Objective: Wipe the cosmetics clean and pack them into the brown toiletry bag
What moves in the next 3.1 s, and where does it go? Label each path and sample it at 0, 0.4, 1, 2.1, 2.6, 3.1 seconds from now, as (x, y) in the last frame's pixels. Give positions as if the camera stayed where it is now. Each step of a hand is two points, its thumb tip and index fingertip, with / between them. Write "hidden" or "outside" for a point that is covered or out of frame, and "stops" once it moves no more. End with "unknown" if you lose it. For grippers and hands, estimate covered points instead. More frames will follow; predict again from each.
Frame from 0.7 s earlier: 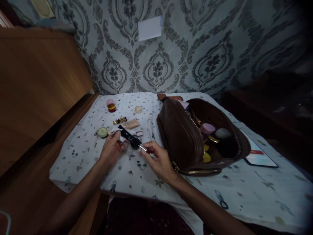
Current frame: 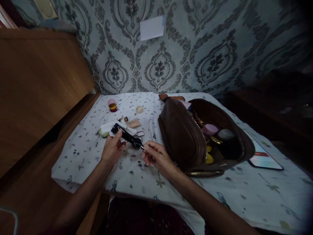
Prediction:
black cosmetic tube: (128, 137) (130, 137) (170, 149) (229, 115) hidden hidden
white wipe: (116, 129) (130, 131) (145, 154) hidden hidden (190, 145)
left hand: (124, 128)/(121, 135) (138, 139)/(133, 146) (152, 162)/(155, 154) unknown
right hand: (143, 144)/(144, 152) (142, 149)/(143, 150) (168, 155)/(161, 142) (225, 111)/(221, 120) unknown

